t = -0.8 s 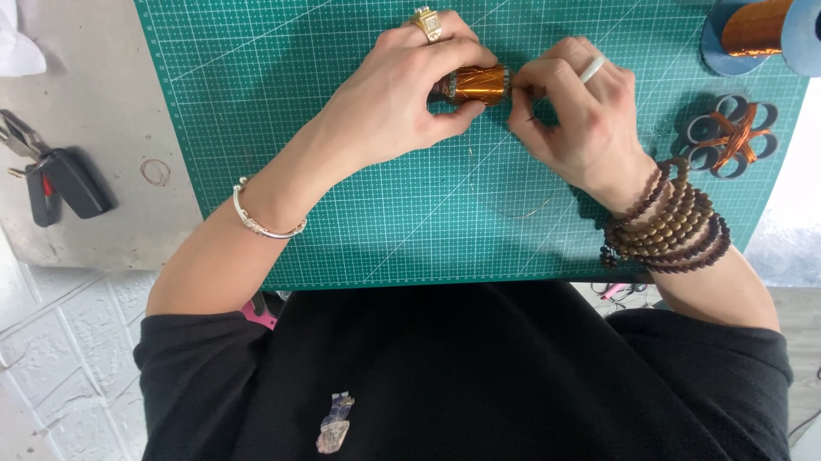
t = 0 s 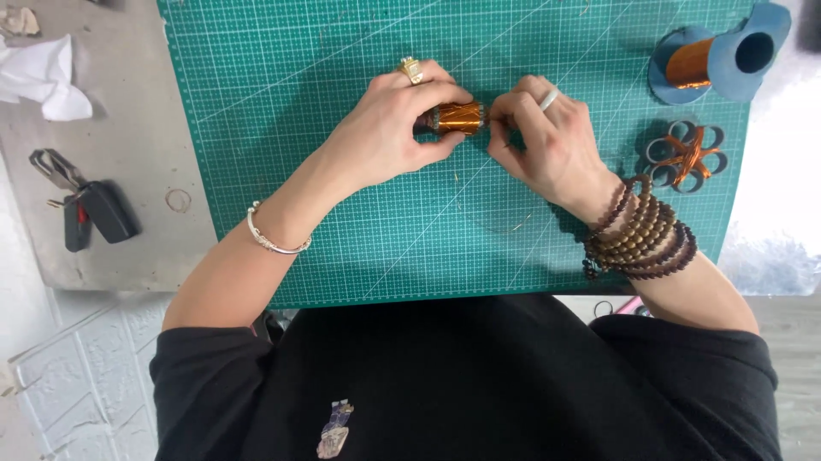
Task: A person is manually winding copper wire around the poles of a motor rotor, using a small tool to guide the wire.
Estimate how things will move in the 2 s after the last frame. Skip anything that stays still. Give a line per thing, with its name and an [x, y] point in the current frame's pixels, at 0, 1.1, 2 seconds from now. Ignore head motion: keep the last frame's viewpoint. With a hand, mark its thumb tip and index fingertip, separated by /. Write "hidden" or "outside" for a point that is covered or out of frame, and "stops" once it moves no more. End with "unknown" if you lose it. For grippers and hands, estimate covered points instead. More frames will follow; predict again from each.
thin copper wire strand: [490, 120] [487, 120] [539, 109]
left hand: [465, 140]/[470, 105] [466, 140]/[470, 107] [455, 108]/[469, 95]
right hand: [498, 115]/[504, 115] [492, 113]/[497, 116] [556, 102]/[562, 112]

